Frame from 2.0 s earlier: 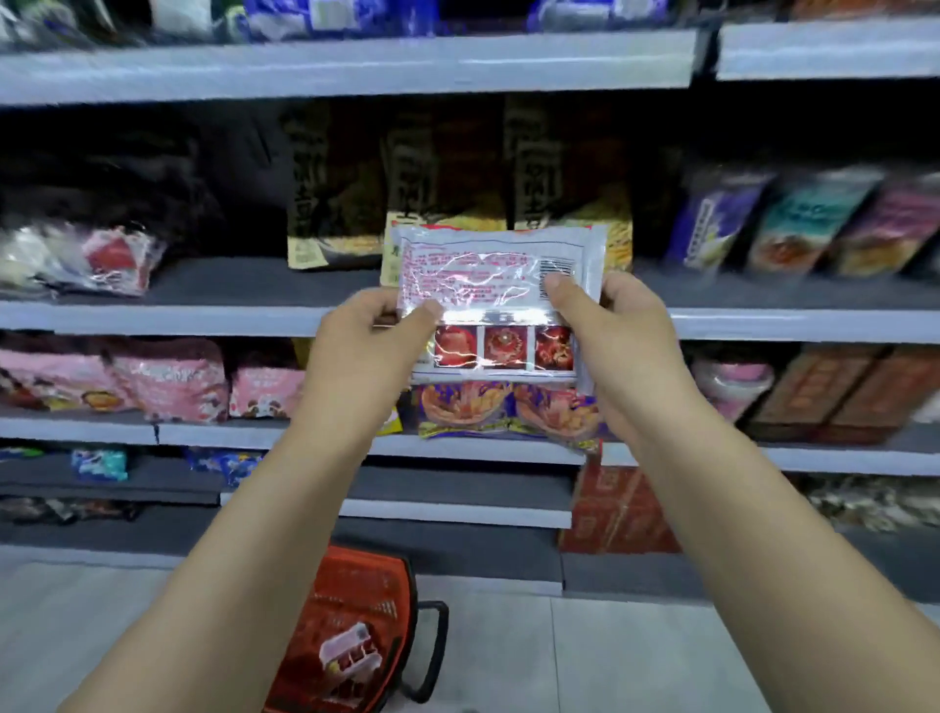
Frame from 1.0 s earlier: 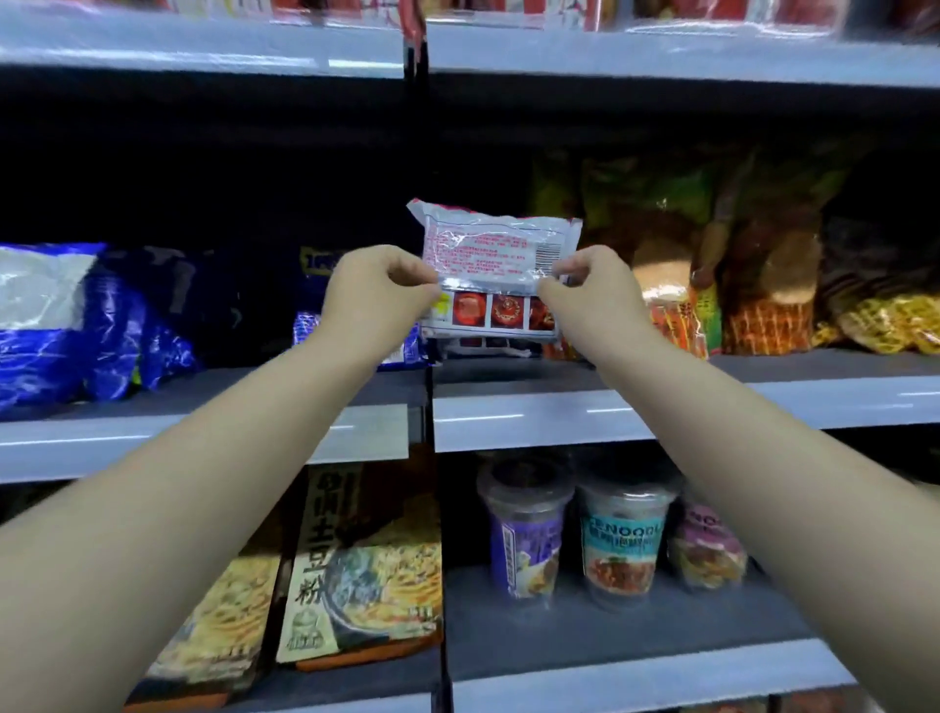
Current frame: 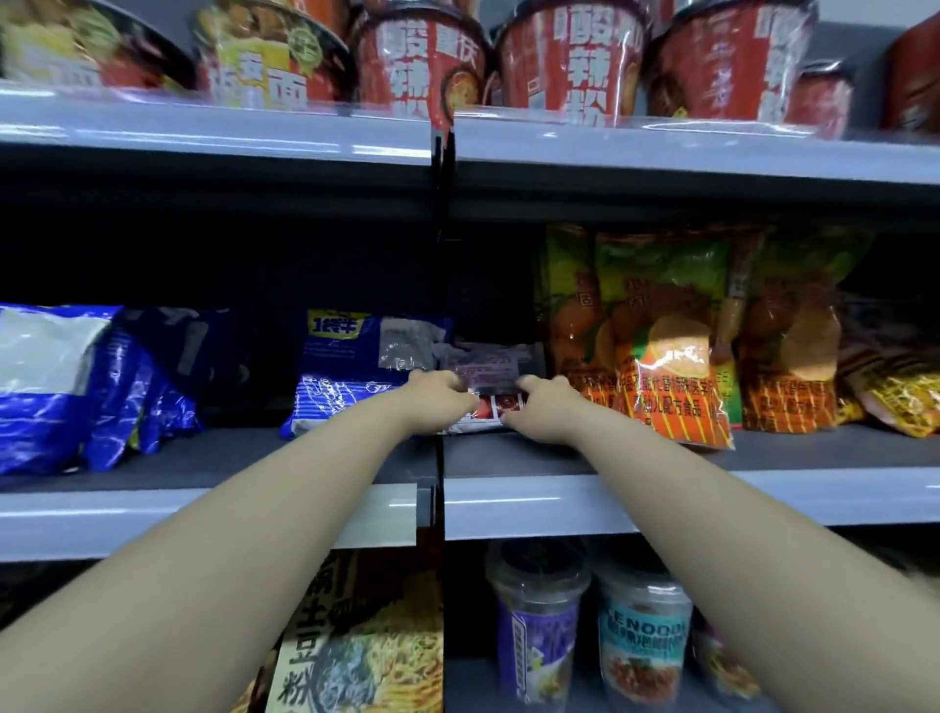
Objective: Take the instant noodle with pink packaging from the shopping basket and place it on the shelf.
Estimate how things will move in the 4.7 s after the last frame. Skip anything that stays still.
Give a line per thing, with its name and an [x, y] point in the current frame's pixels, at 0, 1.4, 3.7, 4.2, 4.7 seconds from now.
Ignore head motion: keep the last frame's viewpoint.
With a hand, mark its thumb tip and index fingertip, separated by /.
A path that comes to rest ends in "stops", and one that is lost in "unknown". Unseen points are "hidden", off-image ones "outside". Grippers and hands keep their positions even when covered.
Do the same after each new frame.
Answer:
left hand: [480, 397]/[477, 400] outside outside unknown
right hand: [497, 412]/[520, 376] outside outside outside unknown

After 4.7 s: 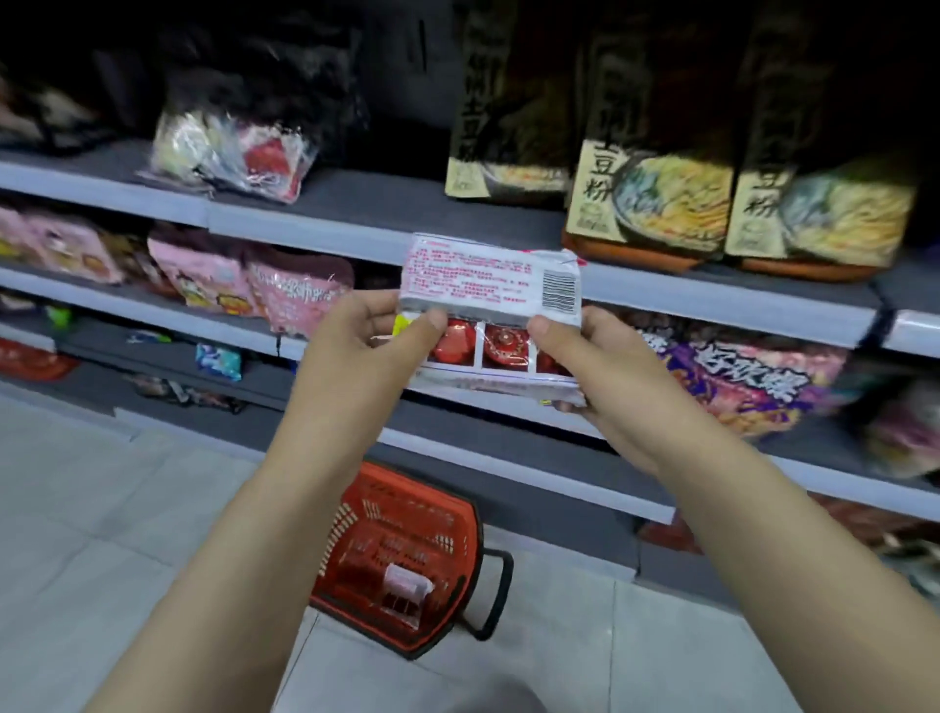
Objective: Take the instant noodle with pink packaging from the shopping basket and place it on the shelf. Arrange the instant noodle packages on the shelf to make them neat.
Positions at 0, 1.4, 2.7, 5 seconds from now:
pink instant noodle packet: [491, 316] outside outside outside
left hand: [440, 308]/[424, 297] outside [880, 194]/[811, 108] unknown
right hand: [518, 321]/[522, 323] outside [931, 184]/[934, 59] unknown

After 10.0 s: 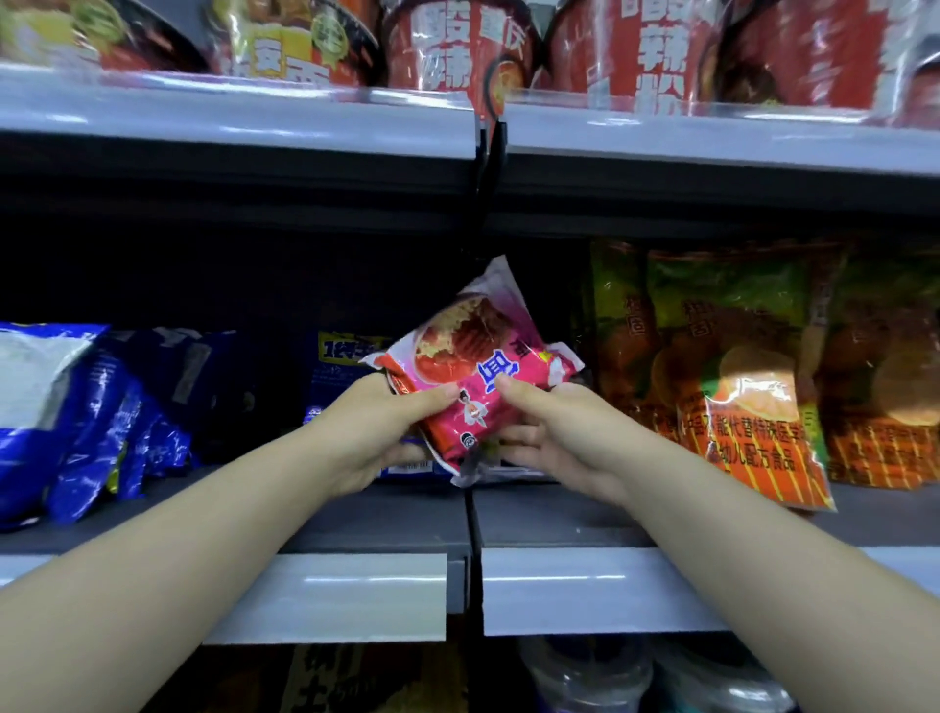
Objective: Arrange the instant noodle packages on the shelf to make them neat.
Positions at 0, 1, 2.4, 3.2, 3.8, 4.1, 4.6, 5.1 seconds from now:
pink instant noodle packet: [530, 444] [555, 435] [582, 447] hidden hidden hidden hidden hidden
pink instant noodle packet: [470, 370] [439, 422] [493, 441] [548, 429] stops
blue instant noodle packet: [345, 368] [345, 368] [345, 368] [345, 368] [345, 368] [345, 368] [345, 368] [372, 404]
left hand: [460, 389]/[464, 375] [414, 407]/[390, 387] [511, 446]/[502, 447] [515, 451]/[503, 412] [515, 460]/[476, 404] [515, 451]/[500, 393] [502, 422]/[494, 404] [326, 409]/[295, 376]
right hand: [487, 384]/[480, 387] [554, 384]/[565, 396] [556, 424]/[621, 400] [574, 445]/[614, 416] [587, 437]/[607, 443] [589, 443]/[615, 427] [583, 436]/[583, 407] [371, 425]/[390, 423]

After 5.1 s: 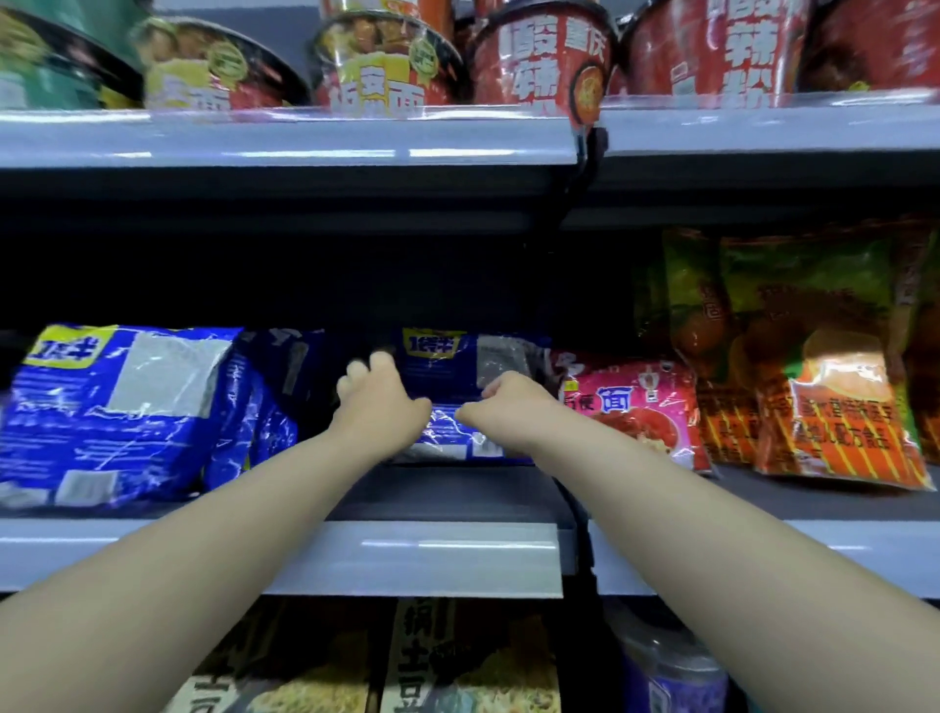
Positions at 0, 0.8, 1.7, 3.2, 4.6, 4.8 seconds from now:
blue instant noodle packet: [458, 394] [487, 357] [445, 391] [375, 397] [453, 392] [449, 394]
blue instant noodle packet: hidden [416, 415] hidden [467, 398] hidden hidden
left hand: [418, 399]/[387, 370] [426, 366]/[462, 355] [437, 423]/[404, 404] [339, 409]/[302, 392] [416, 401]/[394, 412] [407, 402]/[392, 389]
right hand: [464, 412]/[482, 410] [465, 332]/[477, 352] [495, 387]/[499, 394] [474, 406]/[475, 414] [492, 399]/[508, 370] [495, 426]/[511, 377]

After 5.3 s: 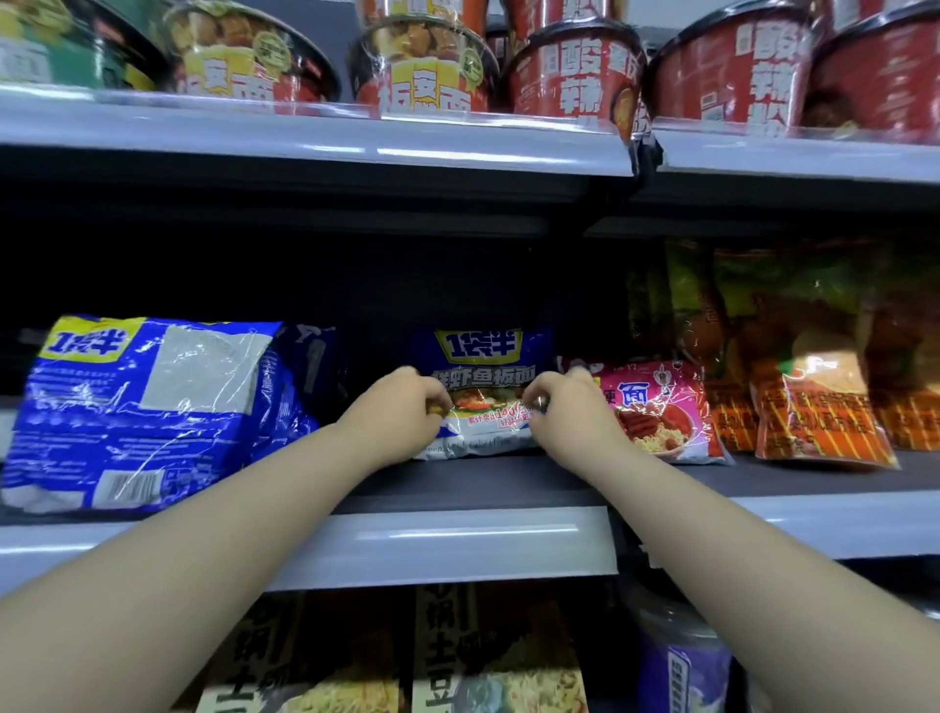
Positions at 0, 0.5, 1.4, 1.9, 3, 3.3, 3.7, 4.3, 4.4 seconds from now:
pink instant noodle packet: [655, 412] [655, 412] [628, 407] stops
blue instant noodle packet: [135, 412] [135, 412] [135, 412] [135, 412] [135, 412] [179, 407] [177, 394] [258, 340] [306, 346]
left hand: [441, 411]/[451, 402] [488, 428]/[480, 405] [598, 430]/[580, 383] [592, 441]/[590, 378] [153, 476]/[199, 465] [23, 461]/[84, 413] [85, 451]/[96, 385] [153, 355]/[149, 334] [205, 350]/[202, 335]
right hand: [534, 413]/[523, 393] [580, 429]/[565, 425] [650, 439]/[679, 402] [655, 449]/[669, 423] [278, 497]/[292, 432] [165, 460]/[242, 396] [158, 404]/[190, 416] [252, 319]/[302, 342] [308, 334]/[334, 358]

